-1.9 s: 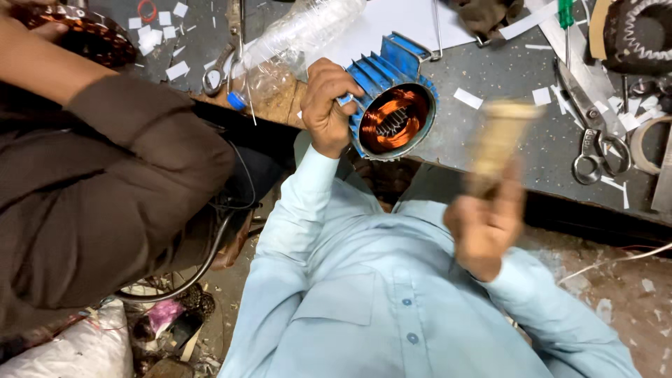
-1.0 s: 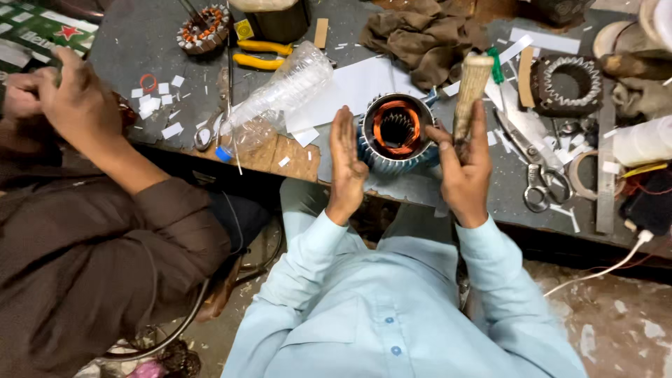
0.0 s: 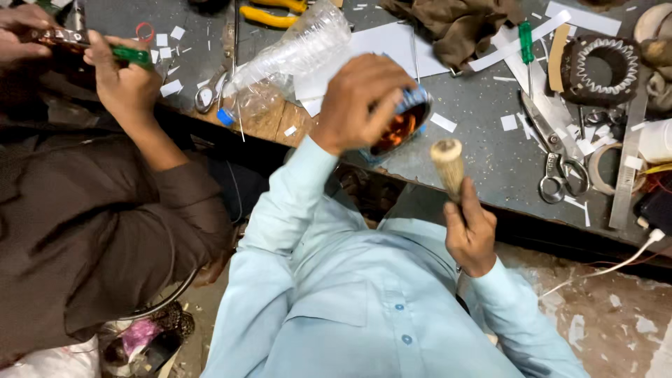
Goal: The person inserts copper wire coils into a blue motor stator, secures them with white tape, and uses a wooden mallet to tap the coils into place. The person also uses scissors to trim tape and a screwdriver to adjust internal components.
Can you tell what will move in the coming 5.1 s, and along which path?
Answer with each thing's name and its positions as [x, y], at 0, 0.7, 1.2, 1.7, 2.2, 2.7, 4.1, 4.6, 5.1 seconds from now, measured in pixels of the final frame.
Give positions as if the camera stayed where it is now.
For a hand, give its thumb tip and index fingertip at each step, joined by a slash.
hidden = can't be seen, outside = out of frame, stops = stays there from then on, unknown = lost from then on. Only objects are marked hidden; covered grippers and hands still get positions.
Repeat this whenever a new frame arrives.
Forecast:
blue motor stator with copper coils: [395, 116] [371, 106] [374, 105] [377, 99] [379, 100] [373, 100] [375, 101] [405, 153] [421, 175]
wooden-handled flat chisel: [454, 184] [422, 138] [461, 159] [442, 136] [393, 148] [435, 142] [431, 155] [496, 132] [615, 212]
left hand: [398, 91]/[409, 87] [363, 60]/[381, 61] [363, 57]/[381, 60] [362, 51]/[380, 51] [360, 51]/[383, 51] [357, 53]/[378, 54] [357, 49]/[375, 52] [358, 152]/[361, 132] [414, 166]/[425, 150]
right hand: [448, 203]/[464, 171] [446, 178]/[424, 144] [443, 173]/[437, 133] [439, 172]/[454, 125] [409, 186]/[408, 140] [434, 165]/[418, 130] [412, 161]/[454, 136] [477, 148]/[530, 115] [579, 201]/[633, 175]

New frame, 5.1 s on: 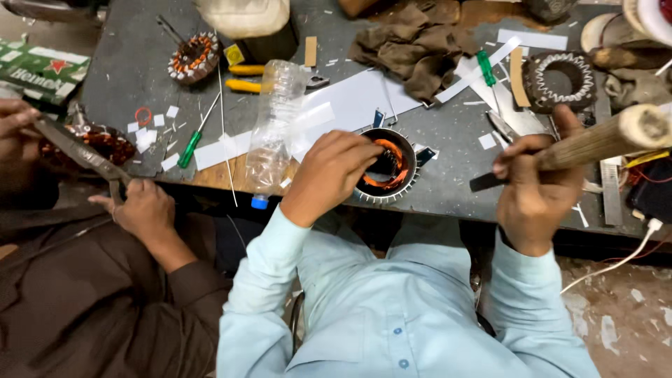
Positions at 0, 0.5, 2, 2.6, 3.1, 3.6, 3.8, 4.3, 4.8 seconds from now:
blue motor stator with copper coils: [383, 166] [407, 154] [404, 166] [396, 167] [393, 164] [391, 176] [392, 180] [387, 170] [384, 171]
wooden-handled flat chisel: [562, 155] [483, 108] [477, 128] stops
left hand: [375, 160]/[380, 144] [405, 135]/[407, 123] [391, 138]/[392, 130] [384, 153]/[382, 137] [387, 188]/[386, 180] [384, 198]/[384, 195] [382, 198]/[380, 198] [382, 195]/[374, 196] [362, 172]/[381, 160]
right hand: [523, 154]/[564, 119] [478, 119]/[498, 87] [409, 143]/[405, 135] [415, 156]/[410, 139] [410, 181]/[407, 163] [401, 194]/[403, 190] [403, 200]/[415, 194] [417, 187]/[405, 187] [411, 163]/[394, 154]

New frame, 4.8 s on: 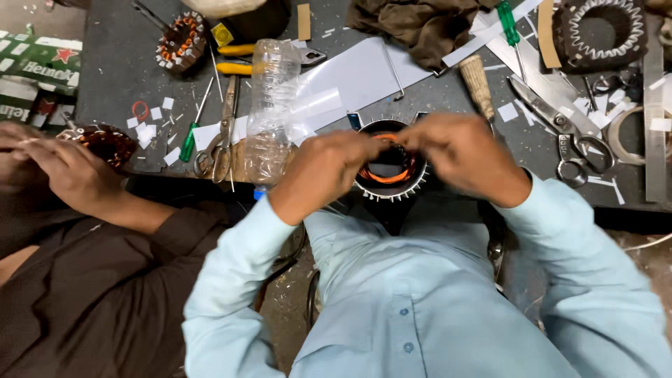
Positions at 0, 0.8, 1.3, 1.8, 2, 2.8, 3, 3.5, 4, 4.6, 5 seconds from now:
blue motor stator with copper coils: [387, 161] [390, 159] [388, 164] [389, 162] [391, 164] [392, 157] [391, 166] [381, 184] [383, 172] [381, 172] [372, 191]
wooden-handled flat chisel: [484, 107] [484, 107] [484, 107] [484, 107] [484, 107] [509, 69] [608, 136] [425, 135] [462, 136] [485, 175] [368, 141]
left hand: [363, 163]/[383, 149] [372, 139]/[375, 129] [368, 146]/[364, 143] [379, 144]/[363, 147] [385, 140]/[373, 146] [386, 145]/[393, 129] [389, 148]/[396, 102] [382, 151]/[392, 127] [393, 142]/[402, 118] [399, 147]/[406, 114] [388, 138]/[388, 116]
right hand: [416, 149]/[398, 141] [401, 138]/[399, 124] [399, 142]/[394, 127] [398, 148]/[395, 129] [395, 139]/[395, 130] [504, 100]/[513, 62] [536, 161]/[559, 124] [389, 175]/[389, 150] [409, 130]/[432, 126] [407, 172]/[427, 157] [345, 164]/[349, 143]

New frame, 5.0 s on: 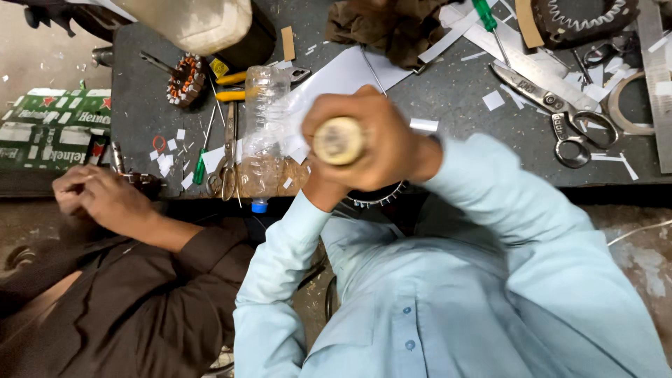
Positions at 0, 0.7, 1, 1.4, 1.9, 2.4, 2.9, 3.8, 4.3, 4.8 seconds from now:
blue motor stator with copper coils: [374, 191] [372, 188] [366, 190] [360, 177] [370, 166] [370, 179] [367, 163] [377, 155] [380, 154] [366, 163]
wooden-handled flat chisel: [342, 143] [333, 141] [359, 135] [393, 176] [416, 161] [391, 159] [413, 151] [457, 168] [441, 171] [384, 140]
left hand: [384, 139]/[382, 119] [379, 147]/[380, 121] [376, 142]/[373, 123] [377, 142]/[386, 112] [387, 150]/[381, 114] [379, 138]/[384, 110] [387, 142]/[379, 93] [417, 196]/[398, 153] [406, 192]/[399, 163] [416, 201]/[414, 177]
right hand: [323, 166]/[321, 147] [321, 172]/[318, 155] [327, 139]/[331, 126] [359, 212]/[368, 197] [376, 187]/[375, 176] [367, 154]/[371, 150] [380, 162]/[387, 155] [426, 199]/[422, 175] [390, 200]/[392, 184] [332, 137]/[337, 112]

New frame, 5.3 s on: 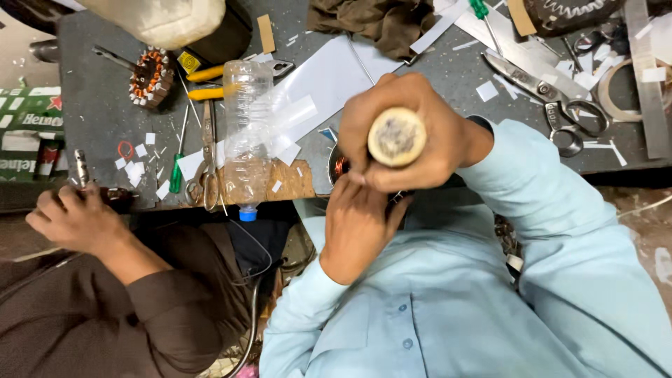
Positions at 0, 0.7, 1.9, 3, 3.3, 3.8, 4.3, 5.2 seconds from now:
blue motor stator with copper coils: [346, 163] [340, 155] [363, 175] [356, 162] [357, 156] [360, 153] [361, 154] [361, 161]
wooden-handled flat chisel: [395, 140] [483, 93] [427, 174] [431, 101] [438, 159] [413, 209] [440, 183] [452, 123]
left hand: [410, 201]/[388, 180] [381, 177]/[355, 141] [372, 160]/[375, 148] [344, 152]/[350, 133] [345, 145]/[350, 127] [349, 143]/[355, 126] [353, 139]/[355, 125] [367, 149]/[382, 143]
right hand: [359, 175]/[359, 158] [488, 77]/[506, 36] [455, 196]/[440, 220] [388, 115]/[418, 133] [363, 143]/[403, 125] [389, 209]/[420, 211] [374, 179]/[404, 191] [437, 104]/[448, 101]

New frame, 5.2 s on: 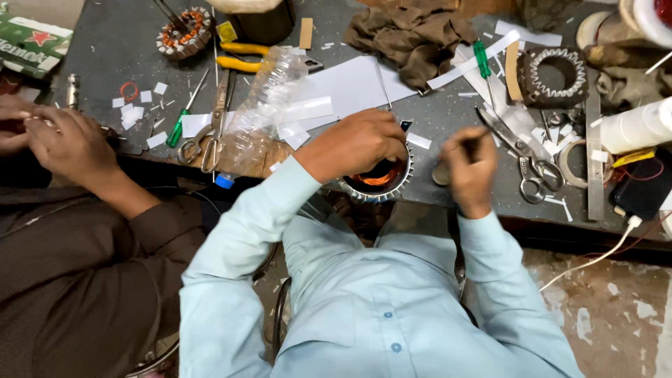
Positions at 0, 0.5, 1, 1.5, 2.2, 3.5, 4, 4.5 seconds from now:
blue motor stator with copper coils: [376, 168] [379, 172] [376, 164] [362, 157] [351, 169] [399, 183] [397, 174] [395, 168]
wooden-handled flat chisel: [456, 160] [479, 173] [556, 195] [425, 153] [396, 150] [486, 141] [563, 169] [534, 161]
left hand: [385, 159]/[400, 157] [387, 174]/[390, 166] [378, 190]/[392, 174] [382, 201]/[399, 190] [375, 204]/[371, 199] [370, 216]/[349, 150] [376, 207]/[346, 187] [380, 200]/[377, 187]
right hand: [448, 140]/[457, 141] [496, 223]/[507, 187] [591, 242]/[541, 204] [387, 178]/[395, 150] [373, 178]/[376, 154] [444, 145]/[475, 136] [613, 223]/[558, 159] [600, 235]/[517, 179]

